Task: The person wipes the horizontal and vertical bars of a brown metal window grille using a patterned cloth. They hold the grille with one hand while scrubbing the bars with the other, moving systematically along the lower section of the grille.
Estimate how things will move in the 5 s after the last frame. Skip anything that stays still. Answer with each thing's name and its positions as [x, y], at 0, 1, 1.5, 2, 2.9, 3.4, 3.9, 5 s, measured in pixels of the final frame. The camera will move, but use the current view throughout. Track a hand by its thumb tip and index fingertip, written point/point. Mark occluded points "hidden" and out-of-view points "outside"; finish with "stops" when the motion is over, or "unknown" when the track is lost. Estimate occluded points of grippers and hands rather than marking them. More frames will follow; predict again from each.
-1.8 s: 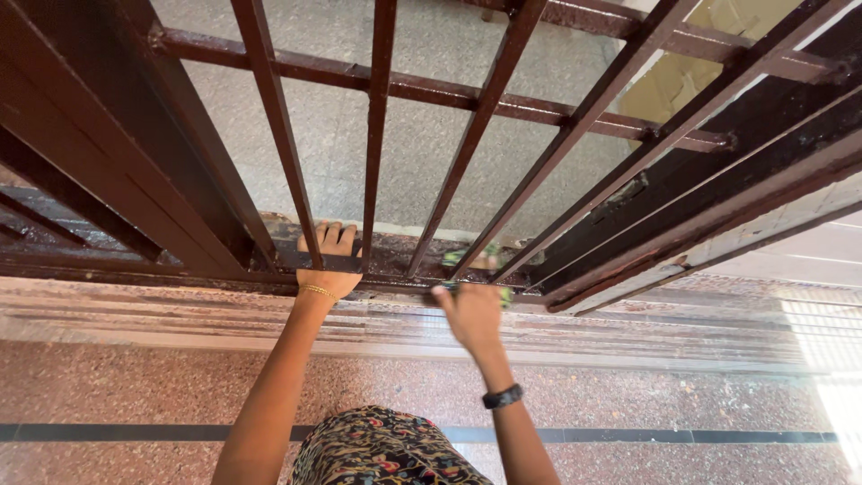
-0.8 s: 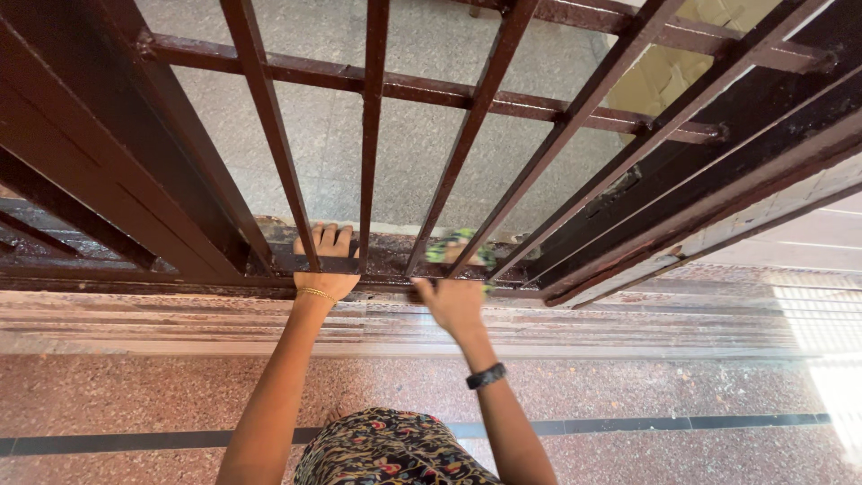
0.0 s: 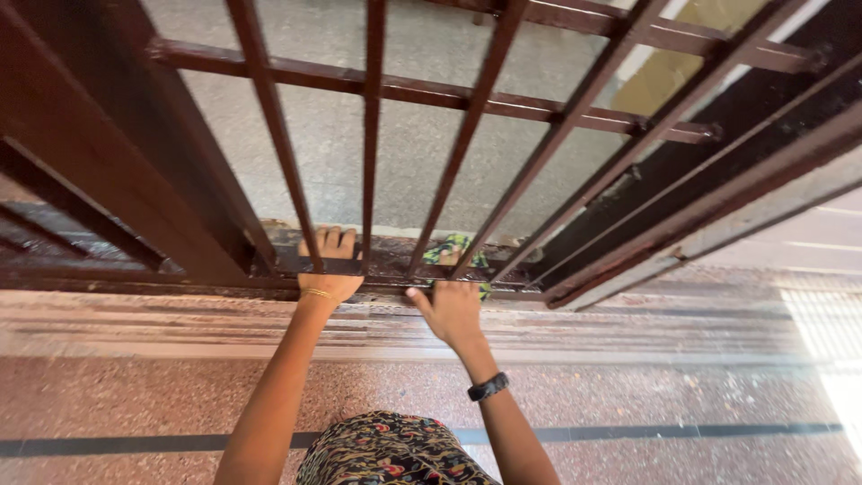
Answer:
yellow-green and black patterned cloth: [454, 256] [393, 263] [372, 254] [309, 248] [340, 248] [340, 247] [389, 252] [409, 256]
left hand: [361, 252]/[348, 231] [387, 286]/[376, 250] [375, 286]/[357, 243] [371, 285]/[341, 242] [395, 277]/[352, 237] [396, 276]/[355, 234] [433, 311]/[405, 288] [453, 307]/[428, 268]
right hand: [411, 293]/[441, 298] [388, 298]/[398, 262] [388, 289]/[387, 258] [450, 277]/[452, 233] [448, 271]/[453, 231] [445, 264]/[456, 232] [439, 250]/[452, 239] [446, 244]/[457, 239]

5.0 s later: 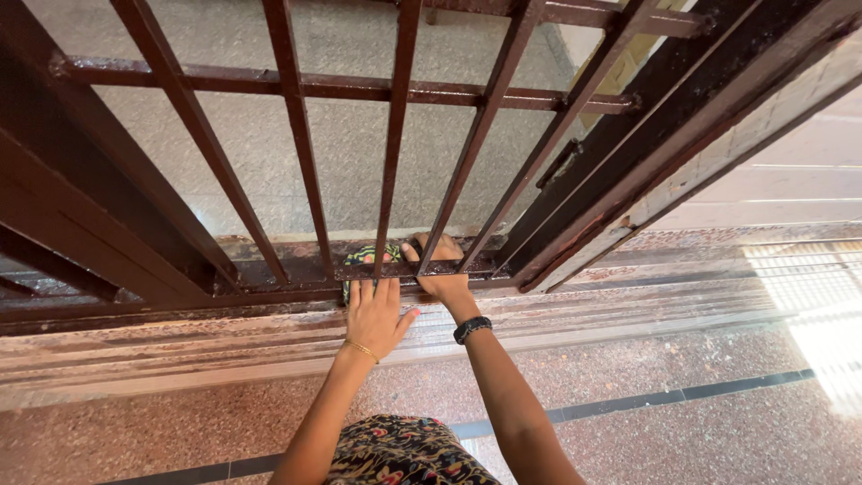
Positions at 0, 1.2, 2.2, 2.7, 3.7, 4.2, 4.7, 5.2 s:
yellow-green and black patterned cloth: [369, 261] [267, 264] [308, 137] [339, 187] [314, 146] [341, 208] [338, 263] [313, 153]
left hand: [419, 308]/[391, 271] [329, 291]/[300, 260] [306, 155]/[271, 115] [327, 184]/[324, 168] [278, 117]/[303, 92] [326, 192]/[329, 191] [336, 252]/[334, 247] [289, 147]/[274, 109]

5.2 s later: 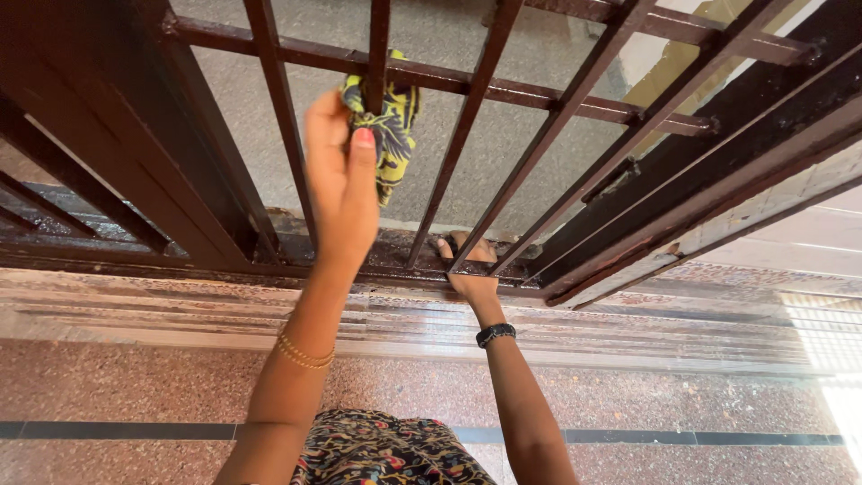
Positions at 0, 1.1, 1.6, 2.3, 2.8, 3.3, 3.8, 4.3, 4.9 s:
yellow-green and black patterned cloth: [385, 132] [389, 235] [412, 120] [387, 242] [391, 178] [405, 140] [389, 231] [348, 239] [257, 80]
left hand: [364, 123]/[355, 85] [376, 231]/[374, 228] [389, 114]/[385, 99] [374, 238]/[369, 232] [372, 194]/[378, 172] [383, 135]/[384, 122] [375, 227]/[375, 225] [332, 246]/[335, 239] [309, 111]/[249, 93]

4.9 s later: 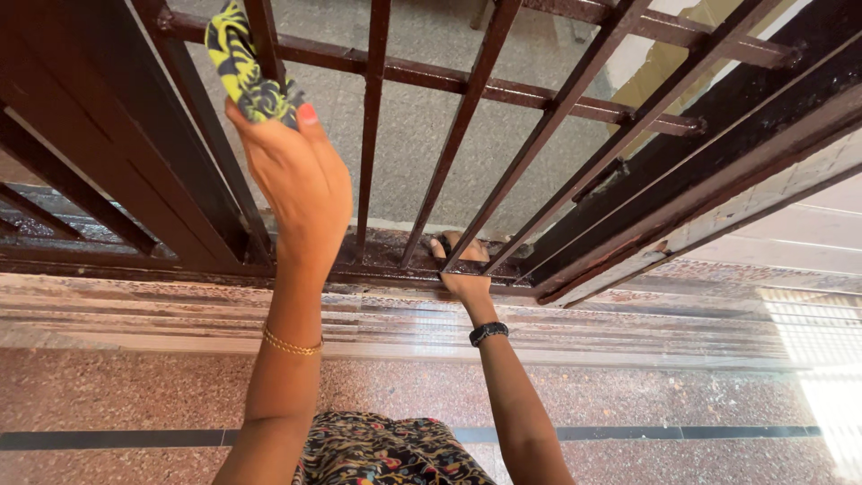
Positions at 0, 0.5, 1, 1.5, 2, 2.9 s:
yellow-green and black patterned cloth: [250, 74] [273, 133] [285, 229] [346, 92] [349, 205] [348, 114]
left hand: [303, 106]/[242, 87] [303, 149]/[274, 137] [302, 252]/[273, 248] [389, 134]/[374, 109] [374, 222]/[356, 219] [387, 138]/[371, 136]

